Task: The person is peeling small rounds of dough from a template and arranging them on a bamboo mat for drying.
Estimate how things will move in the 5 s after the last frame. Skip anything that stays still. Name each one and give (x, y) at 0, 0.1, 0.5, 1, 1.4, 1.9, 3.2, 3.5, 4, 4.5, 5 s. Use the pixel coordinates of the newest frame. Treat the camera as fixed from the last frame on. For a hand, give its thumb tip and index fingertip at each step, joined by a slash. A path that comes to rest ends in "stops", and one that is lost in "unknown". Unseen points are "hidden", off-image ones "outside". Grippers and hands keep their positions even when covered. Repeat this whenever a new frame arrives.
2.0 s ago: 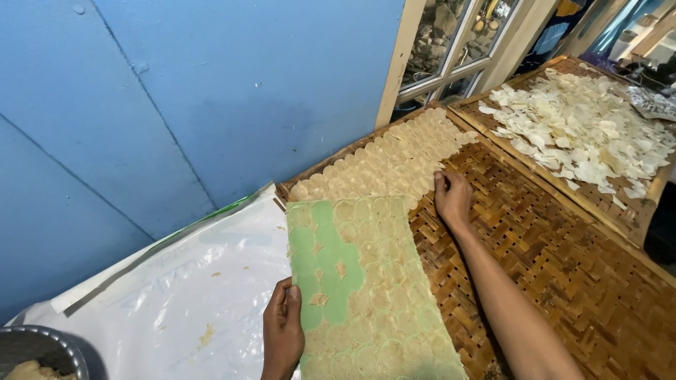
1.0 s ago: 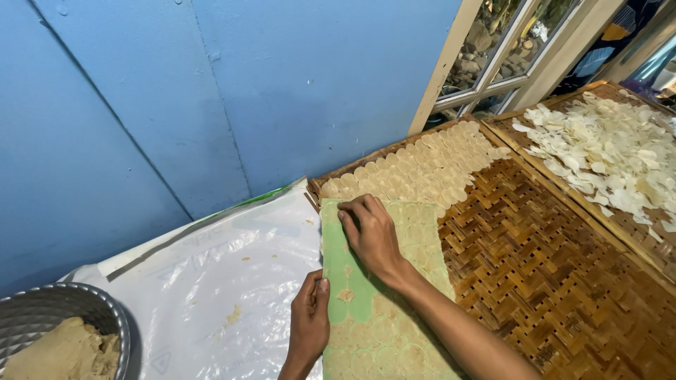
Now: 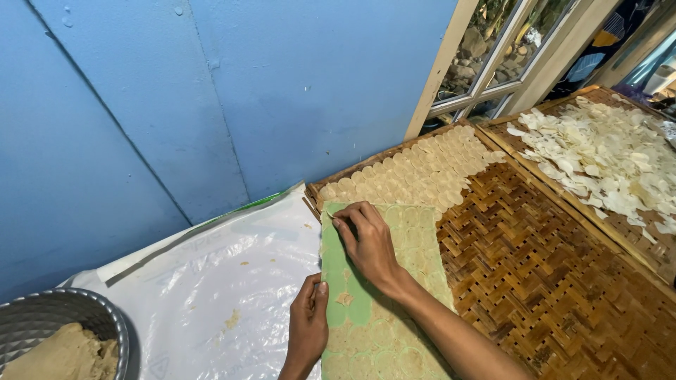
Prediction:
small dough round: (333, 216) (333, 218) (362, 231) (463, 229) (464, 191) (463, 189) hidden hidden hidden hidden hidden
small dough round: (376, 236) (376, 236) (376, 236) (376, 236) (376, 236) (376, 236) (374, 236) (379, 238) (430, 229) (470, 190) (472, 185)
right hand: (337, 223)/(336, 217) (337, 225)/(336, 217) (362, 234)/(360, 227) (469, 226)/(470, 227) (474, 192)/(472, 185) (470, 187)/(472, 183) (381, 235)/(382, 231) (385, 243)/(381, 242) (439, 229)/(436, 226) (476, 188)/(475, 186) (482, 185)/(482, 177)

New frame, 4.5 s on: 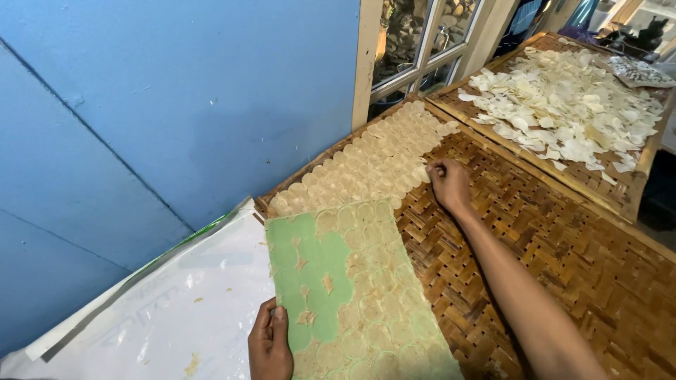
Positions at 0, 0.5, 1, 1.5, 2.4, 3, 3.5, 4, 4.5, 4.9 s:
small dough round: (352, 239) (352, 239) (352, 239) (354, 237) (355, 238) (377, 222) (428, 179) (426, 155) hidden hidden
right hand: (429, 170)/(429, 168) (435, 166)/(434, 157) (360, 242)/(354, 233) (356, 241)/(352, 233) (356, 239)/(354, 240) (388, 221)/(382, 213) (434, 176)/(433, 174) (433, 155)/(431, 151) (381, 204)/(373, 191) (335, 232)/(325, 209)

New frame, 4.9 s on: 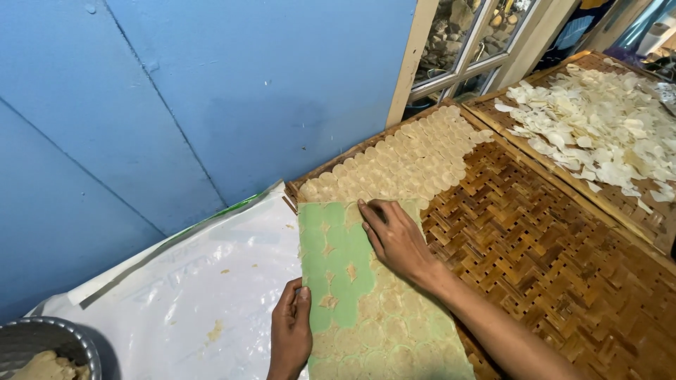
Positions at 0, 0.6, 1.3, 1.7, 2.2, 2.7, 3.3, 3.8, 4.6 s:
small dough round: (355, 213) (361, 212) (360, 210) (363, 209) (381, 210) (443, 200) (468, 157) (469, 157) hidden
right hand: (365, 223)/(358, 199) (365, 214)/(365, 210) (367, 215)/(363, 201) (372, 217)/(358, 207) (388, 213)/(385, 206) (453, 199)/(449, 194) (475, 158)/(474, 155) (475, 157)/(479, 147) (371, 271)/(370, 264)

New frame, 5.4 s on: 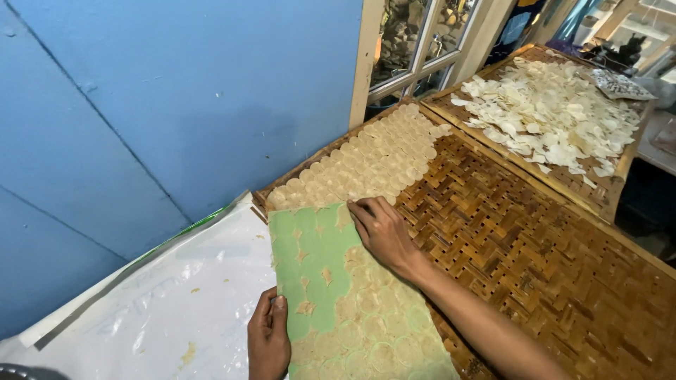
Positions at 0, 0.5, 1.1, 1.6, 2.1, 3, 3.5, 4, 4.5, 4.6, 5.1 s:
small dough round: (354, 212) (355, 212) (360, 216) (371, 219) (308, 293) (328, 277) (407, 206) (435, 154) (436, 143) (435, 142) hidden
left hand: (280, 301)/(292, 291) (283, 299)/(293, 290) (282, 300)/(294, 290) (283, 299)/(293, 289) (311, 308)/(304, 304) (311, 309)/(307, 311) (315, 311)/(310, 311) (299, 316)/(305, 320) (296, 322)/(298, 321) (306, 321)/(296, 320) (308, 317)/(305, 320)
right hand: (354, 215)/(349, 201) (354, 211)/(354, 211) (362, 217)/(357, 212) (380, 215)/(374, 211) (318, 291)/(311, 288) (334, 278)/(332, 278) (413, 204)/(412, 200) (441, 150)/(439, 148) (443, 142)/(442, 138) (442, 142)/(443, 137) (408, 204)/(405, 198)

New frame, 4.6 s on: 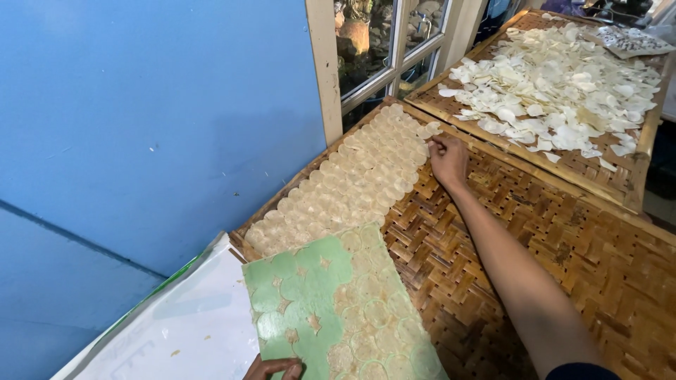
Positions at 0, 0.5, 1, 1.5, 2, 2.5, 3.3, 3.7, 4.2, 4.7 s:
green template sheet: (337, 321) (339, 334) (336, 349) (335, 353) (337, 351) (337, 349) (337, 326) (339, 330) (337, 336) (333, 353)
small dough round: (351, 240) (351, 240) (351, 240) (350, 242) (352, 242) (353, 245) (431, 155) (432, 141) hidden hidden
left hand: (301, 366)/(291, 367) (296, 374)/(292, 379) outside (286, 374)/(294, 372) (288, 371)/(295, 370) (286, 371)/(293, 356) (278, 368)/(251, 332) (280, 368)/(250, 335) (276, 371)/(252, 333) (277, 374)/(252, 333)
right hand: (432, 146)/(432, 140) (395, 230)/(392, 223) (368, 263)/(366, 251) (356, 246)/(357, 240) (357, 250)/(355, 243) (361, 249)/(359, 242) (439, 155)/(440, 153) (438, 141)/(439, 139) (405, 193)/(399, 183) (362, 270)/(353, 263)

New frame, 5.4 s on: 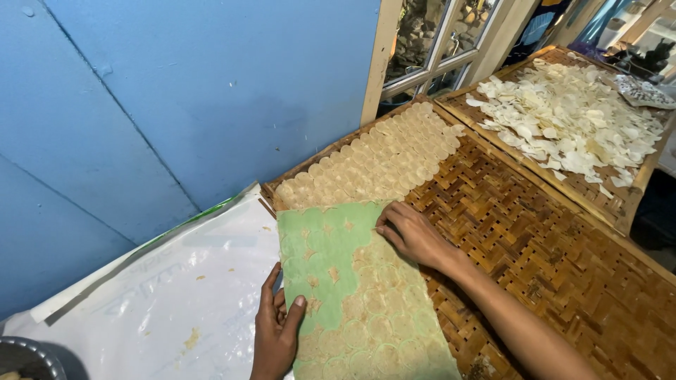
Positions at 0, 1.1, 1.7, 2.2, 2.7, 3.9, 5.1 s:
green template sheet: (356, 288) (353, 286) (350, 286) (349, 286) (356, 288) (359, 292) (239, 376)
small dough round: (383, 223) (456, 177) (462, 132) (463, 133) (463, 133) hidden hidden
small dough round: hidden hidden hidden (391, 211) (391, 211) (390, 210) (363, 272)
right hand: (381, 228)/(383, 229) (461, 173)/(462, 170) (470, 134)/(472, 132) (483, 132)/(484, 124) (405, 247)/(398, 239) (394, 212)/(393, 205) (364, 271)/(359, 267)

